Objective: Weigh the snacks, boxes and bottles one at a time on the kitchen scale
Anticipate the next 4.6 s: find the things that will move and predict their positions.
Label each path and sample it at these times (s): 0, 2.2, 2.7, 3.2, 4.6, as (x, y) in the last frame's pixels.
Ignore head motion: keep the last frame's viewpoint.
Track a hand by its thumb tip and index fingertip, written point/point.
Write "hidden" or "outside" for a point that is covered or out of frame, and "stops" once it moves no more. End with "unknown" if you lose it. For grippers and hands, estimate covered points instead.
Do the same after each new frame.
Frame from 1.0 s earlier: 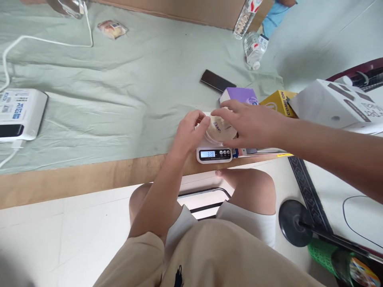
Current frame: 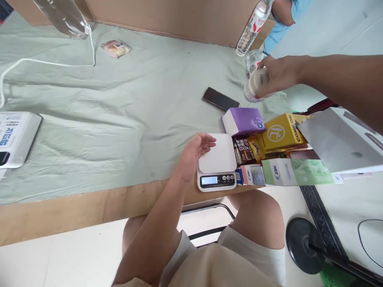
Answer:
round cream Dove jar: (258, 83) hidden hidden (269, 112) (269, 112)
white Su-per Meal box: (344, 141) outside hidden (145, 180) (139, 180)
left hand: (200, 134)/(211, 140) (382, 130)/(341, 125) outside (118, 194)/(115, 169) (227, 266)/(238, 276)

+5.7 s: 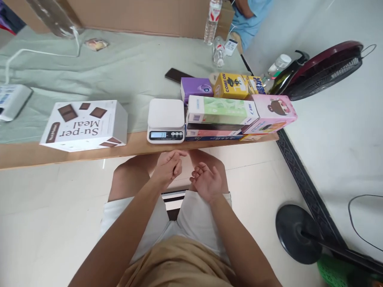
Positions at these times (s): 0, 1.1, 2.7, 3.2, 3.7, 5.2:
white Su-per Meal box: (85, 125) (85, 125) (85, 125) (85, 125) (85, 125) (95, 129)
light green toothpaste box: (221, 110) (225, 110) (156, 111) (159, 119) (160, 120) (131, 131)
left hand: (186, 154)/(186, 157) (203, 121)/(204, 96) (161, 137)/(144, 123) (157, 135)/(141, 123) (150, 148)/(138, 137) (61, 141)/(49, 136)

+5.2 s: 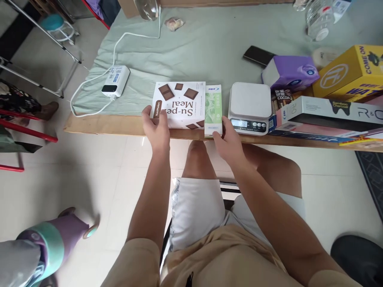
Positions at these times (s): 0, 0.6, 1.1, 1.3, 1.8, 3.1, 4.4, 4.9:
white Su-per Meal box: (179, 104) (150, 104) (150, 104) (150, 104) (149, 109) (145, 105) stops
light green toothpaste box: (213, 109) (184, 110) (184, 107) (185, 107) (183, 109) (186, 105) stops
silver and black R&O toothpaste box: (335, 113) (335, 113) (335, 113) (335, 113) (335, 113) (342, 99) (254, 95) (253, 97)
left hand: (159, 111)/(149, 106) (118, 110)/(123, 108) (100, 106)/(124, 107) (109, 98)/(124, 108) (109, 102)/(119, 112) (306, 108)/(296, 82) (237, 109)/(222, 92) (242, 108)/(223, 92)
right hand: (215, 132)/(216, 116) (183, 132)/(186, 118) (182, 130)/(189, 114) (183, 132)/(188, 112) (182, 132)/(186, 113) (379, 137)/(380, 121) (249, 138)/(248, 132) (253, 153)/(250, 151)

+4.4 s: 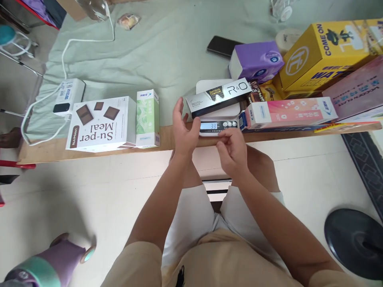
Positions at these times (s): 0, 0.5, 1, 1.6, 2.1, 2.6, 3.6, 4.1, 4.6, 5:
silver and black R&O toothpaste box: (218, 97) (219, 99) (221, 100) (146, 130) (140, 120) (141, 116) stops
pink toothpaste box: (290, 112) (290, 112) (290, 112) (290, 112) (290, 112) (290, 112) (272, 90) (217, 94) (226, 98) (224, 97)
left hand: (197, 118)/(183, 99) (204, 117)/(186, 98) (213, 121)/(197, 105) (157, 156)/(134, 155) (148, 153)/(140, 151) (143, 155)/(145, 154) (252, 116)/(230, 84) (220, 114)/(195, 103) (189, 110)/(191, 107) (210, 123)/(201, 111)
right hand: (219, 146)/(217, 139) (228, 159)/(226, 156) (232, 165)/(231, 162) (154, 160)/(152, 136) (154, 149)/(146, 127) (170, 157)/(174, 133) (279, 154)/(294, 141) (258, 155)/(264, 142) (244, 100)/(249, 87) (220, 124)/(224, 95)

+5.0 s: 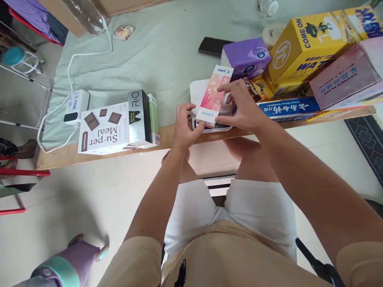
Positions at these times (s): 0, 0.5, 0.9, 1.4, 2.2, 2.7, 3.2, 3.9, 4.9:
pink toothpaste box: (214, 95) (213, 91) (213, 90) (213, 90) (114, 110) (133, 114) (130, 113) (130, 109) (130, 109)
left hand: (204, 120)/(195, 109) (192, 114)/(189, 106) (199, 116)/(192, 108) (210, 121)/(199, 106) (132, 145)/(118, 143) (150, 140)/(131, 139) (141, 143)/(131, 134) (186, 158)/(184, 147) (255, 130)/(255, 116)
right hand: (213, 121)/(215, 93) (223, 104)/(220, 90) (221, 100)/(222, 91) (222, 100)/(222, 92) (218, 109)/(218, 95) (158, 139)/(151, 122) (140, 146)/(135, 121) (247, 149)/(254, 134) (286, 139)/(294, 127)

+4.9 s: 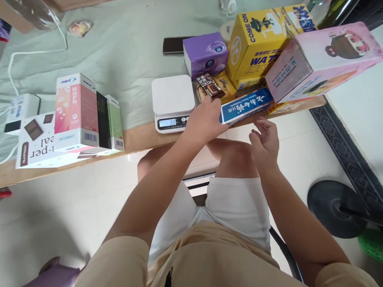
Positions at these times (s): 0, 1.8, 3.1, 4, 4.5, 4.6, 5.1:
dark blue toothpaste box: (247, 106) (175, 84) (175, 84) (175, 84) (166, 82) (164, 81) (124, 102)
left hand: (221, 128)/(219, 115) (135, 106)/(152, 116) (143, 107)/(156, 119) (148, 136)/(150, 146) (140, 134)/(143, 146) (137, 133)/(139, 145) (143, 143)/(141, 155)
right hand: (249, 136)/(255, 123) (202, 104)/(197, 112) (193, 100)/(199, 117) (184, 100)/(193, 97) unknown

